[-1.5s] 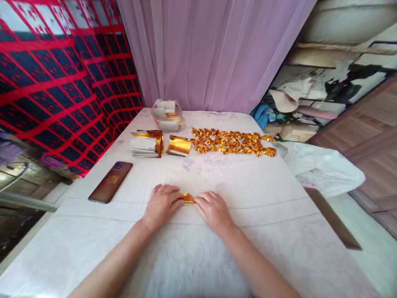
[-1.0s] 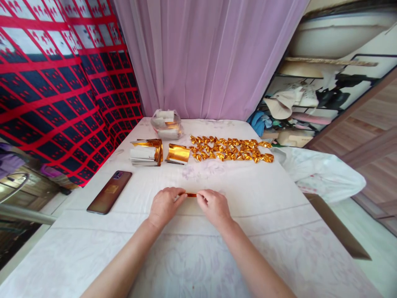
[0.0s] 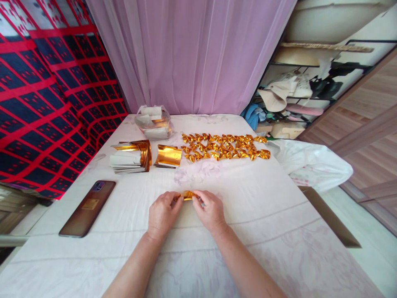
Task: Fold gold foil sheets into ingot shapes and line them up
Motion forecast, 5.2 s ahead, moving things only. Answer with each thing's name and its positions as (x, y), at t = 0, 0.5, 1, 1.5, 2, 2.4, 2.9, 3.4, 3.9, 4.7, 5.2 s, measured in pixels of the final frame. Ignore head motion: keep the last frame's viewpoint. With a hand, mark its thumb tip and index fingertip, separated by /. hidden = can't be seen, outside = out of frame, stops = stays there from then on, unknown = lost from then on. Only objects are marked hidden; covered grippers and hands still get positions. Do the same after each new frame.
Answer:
gold foil sheet: (187, 195) (187, 197) (188, 199) (189, 200) (187, 201) (188, 200) (189, 201) (186, 203) (189, 201) (187, 204) (188, 205)
left hand: (180, 198)/(179, 198) (178, 197)/(179, 198) (180, 200)/(181, 200) (180, 199)/(181, 202) (180, 199)/(181, 202) (182, 200)/(182, 204) (182, 201)/(182, 204) (179, 199)/(180, 204) (182, 200)/(182, 203) (178, 202)/(178, 210) (179, 202)/(180, 210)
right hand: (196, 196)/(192, 194) (195, 197)/(192, 201) (196, 197)/(195, 203) (196, 198)/(195, 206) (195, 200)/(195, 209) (196, 199)/(195, 207) (195, 201)/(195, 210) (193, 204)/(194, 213) (198, 199)/(197, 207) (196, 201)/(197, 211) (193, 204)/(196, 215)

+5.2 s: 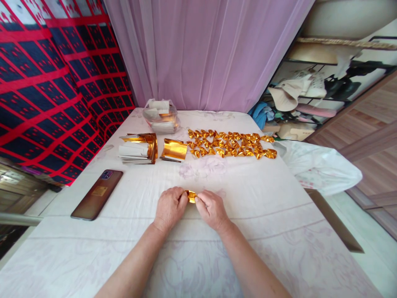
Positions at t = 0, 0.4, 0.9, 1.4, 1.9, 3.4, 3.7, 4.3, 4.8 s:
left hand: (184, 193)/(184, 202) (186, 194)/(187, 201) (187, 194)/(190, 200) (187, 196)/(186, 201) (191, 197)/(188, 205) (191, 197)/(186, 204) (190, 196)/(187, 206) (188, 194)/(186, 204) (187, 192)/(185, 182)
right hand: (198, 196)/(199, 207) (199, 196)/(201, 208) (199, 196)/(201, 207) (199, 196)/(195, 200) (201, 192)/(196, 196) (200, 192)/(196, 196) (199, 192)/(195, 196) (199, 191)/(196, 196) (199, 194)/(198, 200)

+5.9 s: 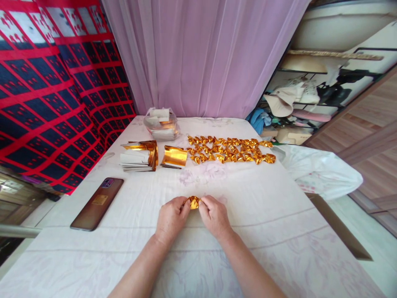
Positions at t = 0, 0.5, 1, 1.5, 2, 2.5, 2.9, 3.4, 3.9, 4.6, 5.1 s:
left hand: (187, 201)/(189, 206) (188, 202)/(190, 205) (192, 205)/(193, 207) (190, 203)/(193, 199) (191, 203)/(196, 200) (189, 202)/(194, 201) (188, 201)/(193, 200) (187, 203)/(188, 204) (188, 200)/(188, 209) (187, 200)/(186, 210) (187, 197)/(186, 204)
right hand: (202, 200)/(201, 210) (202, 199)/(197, 199) (205, 199)/(201, 205) (203, 199)/(199, 205) (203, 200)/(198, 201) (201, 202)/(194, 204) (202, 201)/(196, 202) (204, 200)/(200, 205) (202, 201)/(199, 207) (201, 202)/(201, 211) (205, 198)/(204, 206)

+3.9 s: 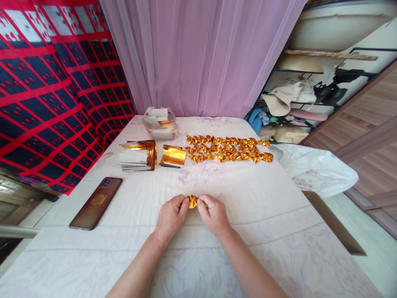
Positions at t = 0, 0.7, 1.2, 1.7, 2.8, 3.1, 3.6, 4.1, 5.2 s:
gold foil sheet: (193, 201) (192, 202) (194, 200) (196, 198) (272, 168) stops
left hand: (187, 200)/(187, 209) (185, 200)/(185, 210) (185, 197)/(185, 204) (182, 196)/(184, 195) (181, 196)/(182, 197) (181, 197)/(183, 198) (182, 197)/(182, 198) (182, 196)/(183, 198) (179, 192)/(181, 196)
right hand: (200, 200)/(197, 207) (200, 202)/(199, 211) (204, 198)/(203, 206) (206, 201)/(206, 207) (273, 175)/(270, 178) (274, 175)/(271, 178) (274, 175)/(272, 177) (273, 171)/(272, 174) (191, 177)/(190, 169)

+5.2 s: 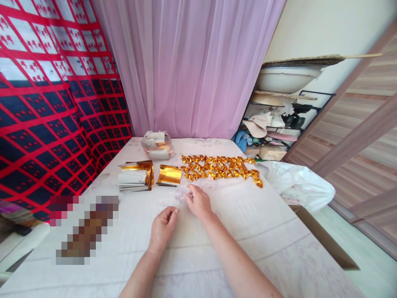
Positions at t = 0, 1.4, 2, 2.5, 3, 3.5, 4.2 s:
gold foil sheet with white back: (170, 175) (190, 212) (188, 219) (188, 224) (185, 222) (186, 220) (187, 218)
left hand: (177, 210)/(178, 215) (178, 211)/(176, 197) (182, 220)/(184, 212) (179, 219)/(180, 228) (177, 218)/(179, 227) (177, 216)/(179, 227) (191, 236)/(188, 223)
right hand: (188, 195)/(187, 187) (202, 201)/(202, 205) (203, 199)/(201, 193) (193, 210)/(188, 211) (191, 234)/(189, 226) (192, 242)/(188, 227) (194, 226)/(192, 229)

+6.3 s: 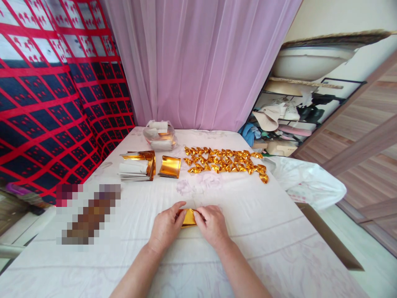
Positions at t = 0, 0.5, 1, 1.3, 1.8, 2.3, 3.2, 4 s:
left hand: (182, 212)/(185, 204) (184, 213)/(185, 203) (183, 215)/(184, 202) (183, 218)/(182, 205) (181, 220)/(182, 203) (182, 219)/(183, 210) (179, 215)/(181, 206) (178, 214)/(181, 207)
right hand: (197, 211)/(197, 218) (197, 211)/(197, 217) (196, 212)/(196, 220) (195, 215)/(196, 221) (197, 210)/(196, 215) (196, 210)/(196, 215) (194, 209)/(195, 213) (197, 210)/(196, 210)

